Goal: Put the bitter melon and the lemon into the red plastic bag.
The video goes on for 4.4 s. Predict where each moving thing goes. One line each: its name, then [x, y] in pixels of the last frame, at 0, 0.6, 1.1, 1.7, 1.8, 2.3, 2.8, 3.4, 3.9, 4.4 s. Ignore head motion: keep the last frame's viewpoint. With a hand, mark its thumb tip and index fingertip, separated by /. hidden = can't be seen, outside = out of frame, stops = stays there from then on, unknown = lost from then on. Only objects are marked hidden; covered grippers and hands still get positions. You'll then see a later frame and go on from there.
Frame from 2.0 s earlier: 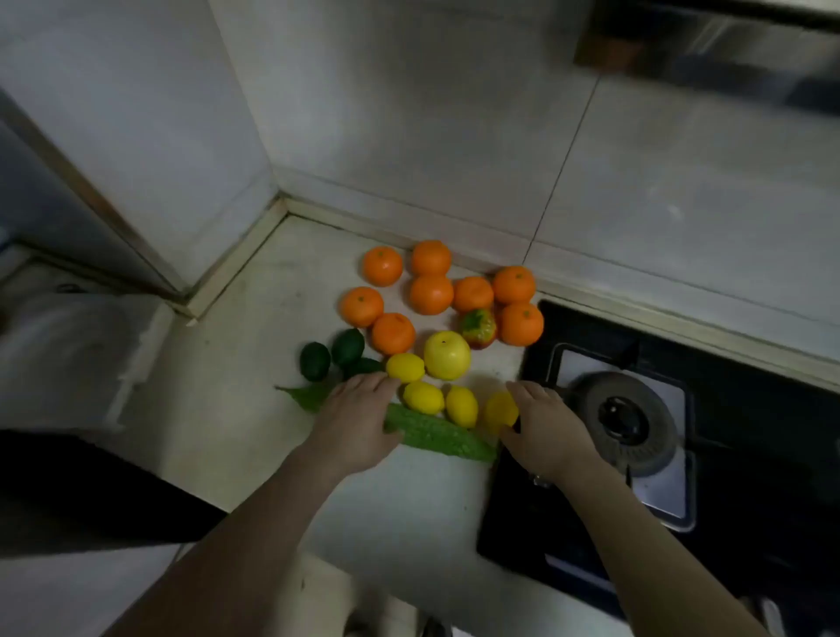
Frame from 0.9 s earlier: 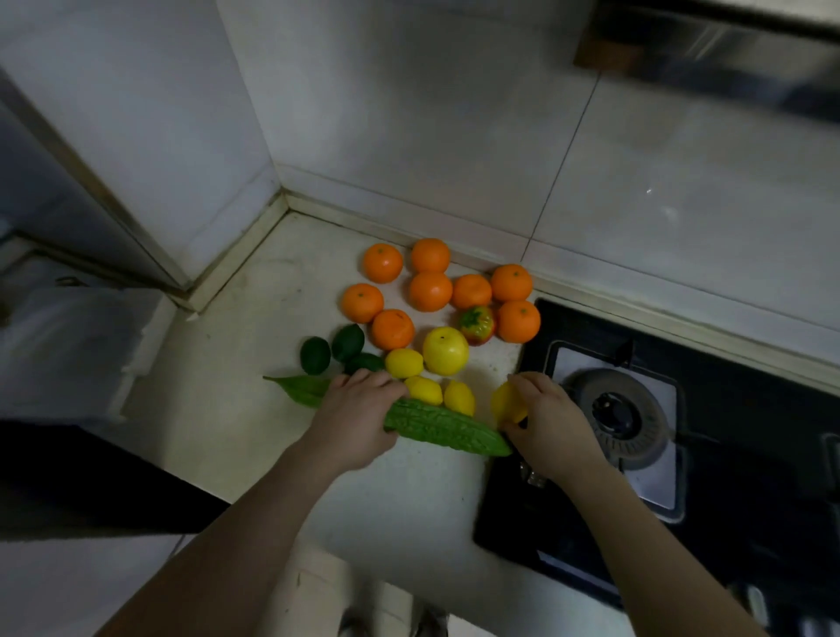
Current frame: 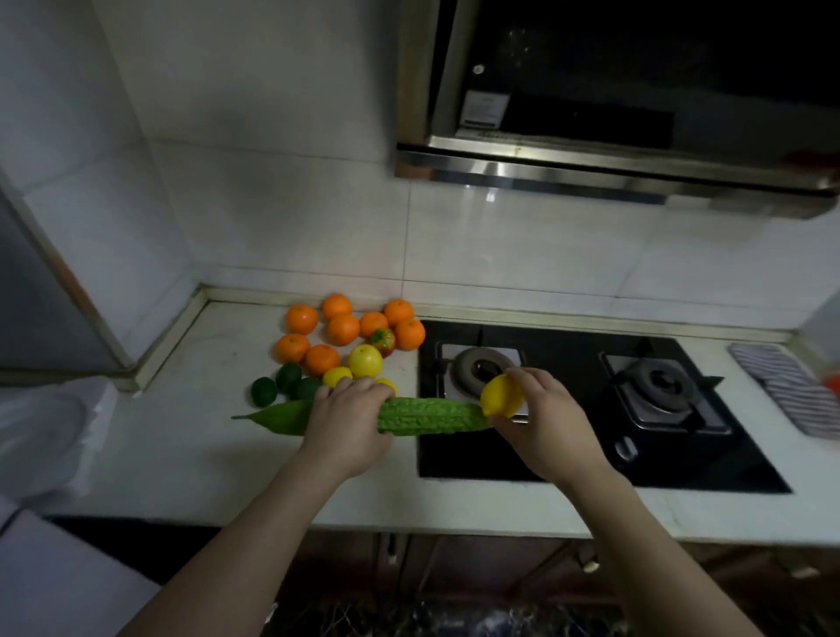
green bitter melon: [378, 416] [582, 445] [771, 449] outside outside outside outside outside outside outside
yellow lemon: [503, 397] [770, 472] outside outside outside outside outside outside outside outside
left hand: [391, 435]/[393, 398] [614, 465]/[609, 424] [814, 472]/[804, 427] outside outside outside outside outside outside outside
right hand: [492, 415]/[507, 369] [752, 487]/[771, 431] outside outside outside outside outside outside outside outside

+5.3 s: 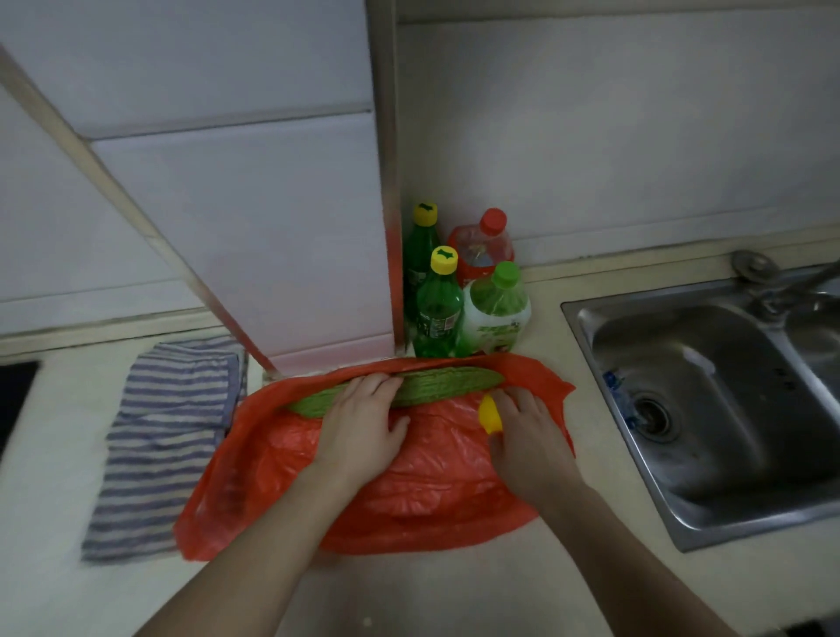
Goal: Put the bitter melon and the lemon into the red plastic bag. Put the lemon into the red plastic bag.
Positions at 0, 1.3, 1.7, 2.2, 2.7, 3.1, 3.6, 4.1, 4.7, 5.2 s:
left hand: [406, 419]/[398, 378] outside unknown
right hand: [497, 435]/[492, 391] outside unknown

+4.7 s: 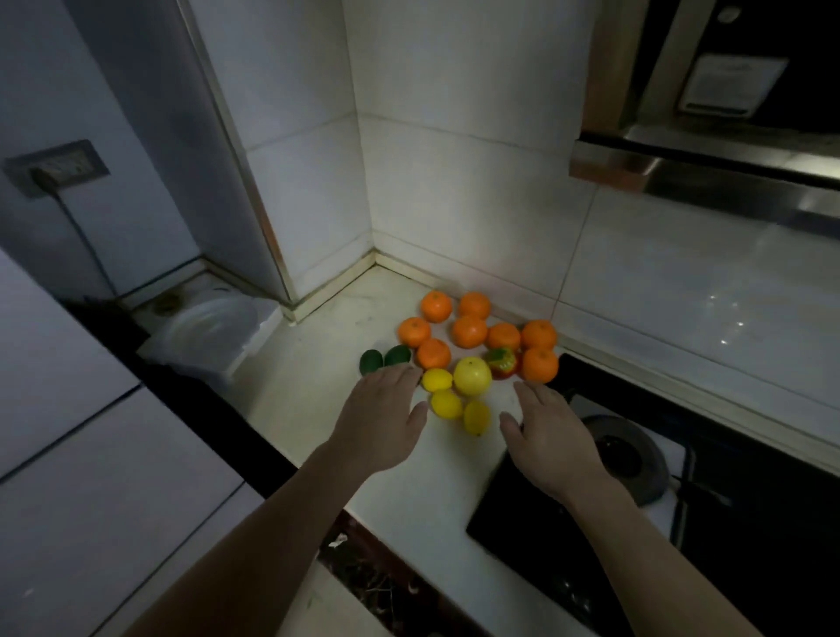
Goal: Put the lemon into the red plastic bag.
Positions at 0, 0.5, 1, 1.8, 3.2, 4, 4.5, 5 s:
yellow lemon: [446, 405] [446, 405] [452, 406] [405, 381] outside hidden hidden hidden
yellow lemon: [476, 418] [476, 418] [473, 414] [452, 404] hidden hidden hidden hidden
left hand: [428, 401]/[418, 368] [449, 410]/[450, 381] [444, 414]/[450, 399] [401, 394]/[402, 368] outside unknown
right hand: [503, 409]/[519, 378] [471, 414]/[481, 384] [466, 423]/[474, 401] [432, 419]/[458, 375] unknown

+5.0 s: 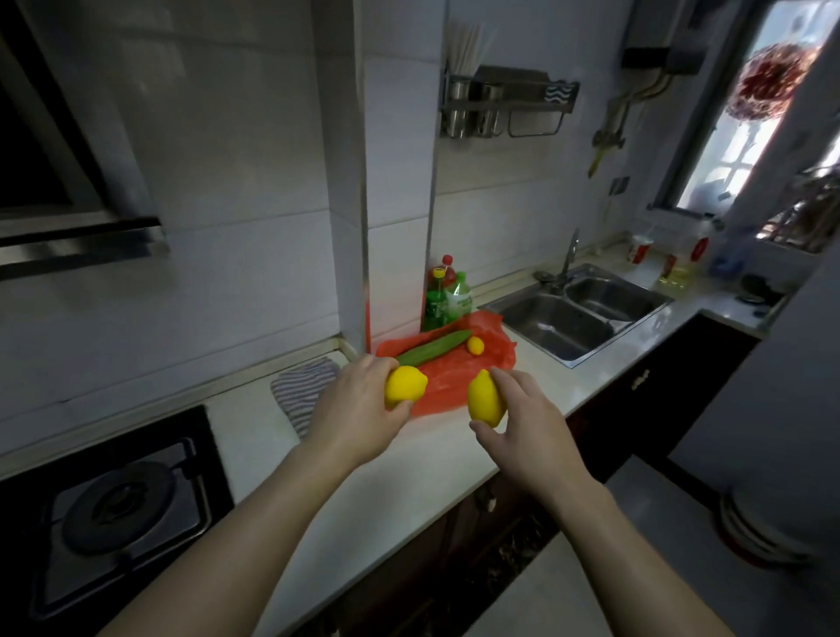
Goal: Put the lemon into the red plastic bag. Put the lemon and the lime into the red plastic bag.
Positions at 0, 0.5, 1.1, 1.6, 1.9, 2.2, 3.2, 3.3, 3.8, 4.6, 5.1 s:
yellow lemon: [406, 385] [442, 344] [446, 321] [453, 337] [453, 347] [454, 351] stops
yellow lemon: [486, 398] [498, 356] [483, 325] [475, 333] [468, 343] stops
left hand: [414, 399]/[400, 371] [451, 349]/[437, 331] [457, 319]/[443, 311] [463, 332]/[448, 331] [462, 341]/[445, 341] [463, 345]/[446, 345] [462, 341]/[445, 332] [463, 339]/[446, 326] [459, 327]/[444, 312] [490, 328]/[469, 309] [464, 385]/[435, 361]
right hand: [470, 419]/[490, 360] [487, 368]/[496, 330] [477, 333]/[481, 308] [476, 339]/[472, 323] [470, 350]/[467, 336] [469, 355]/[466, 340] [473, 344]/[470, 329] [476, 337]/[473, 324] [495, 315]/[490, 300] [542, 315]/[528, 299] [531, 345]/[505, 326]

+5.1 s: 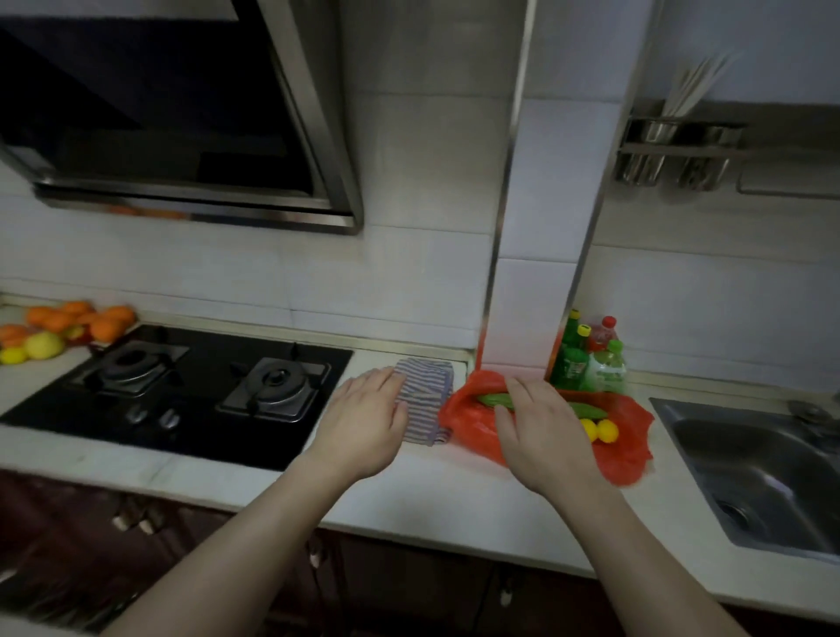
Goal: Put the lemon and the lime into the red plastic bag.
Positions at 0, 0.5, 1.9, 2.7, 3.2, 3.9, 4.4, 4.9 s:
yellow lemon: [13, 355] [13, 355] [13, 355] [13, 355] [13, 355] [13, 355] [8, 356] outside
left hand: [403, 399]/[404, 369] [155, 405]/[168, 372] outside outside outside outside outside outside
right hand: [499, 405]/[508, 381] [255, 399]/[283, 370] outside outside outside outside [2, 361]/[12, 345] outside/[0, 331]

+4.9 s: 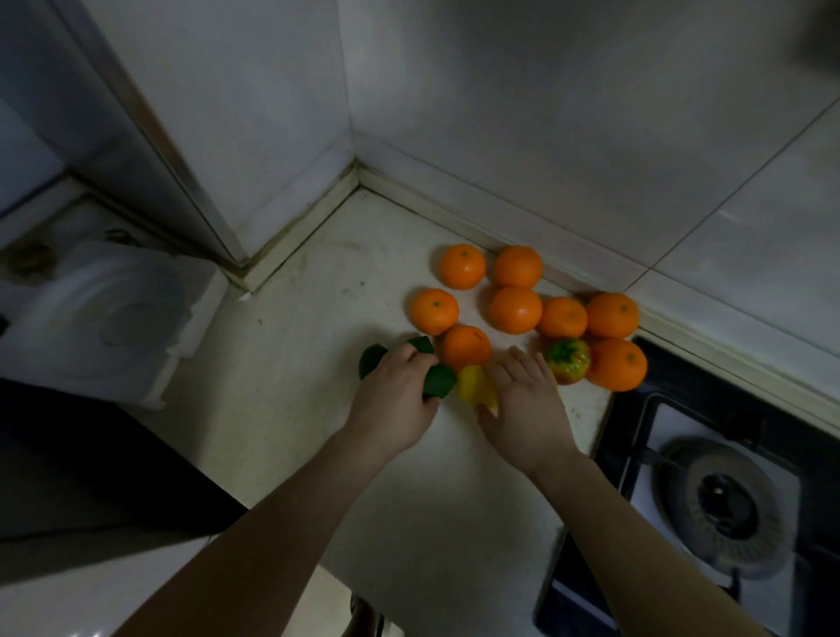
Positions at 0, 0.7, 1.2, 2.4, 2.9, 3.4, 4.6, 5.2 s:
yellow lemon: [475, 385] [542, 370] [613, 440] hidden hidden hidden hidden hidden
dark green lime: [437, 381] [452, 359] [475, 419] hidden hidden hidden hidden hidden
left hand: [441, 393]/[438, 363] [465, 389]/[456, 325] [483, 472]/[487, 373] unknown
right hand: [478, 410]/[485, 364] [545, 413]/[558, 354] [603, 511]/[653, 424] unknown

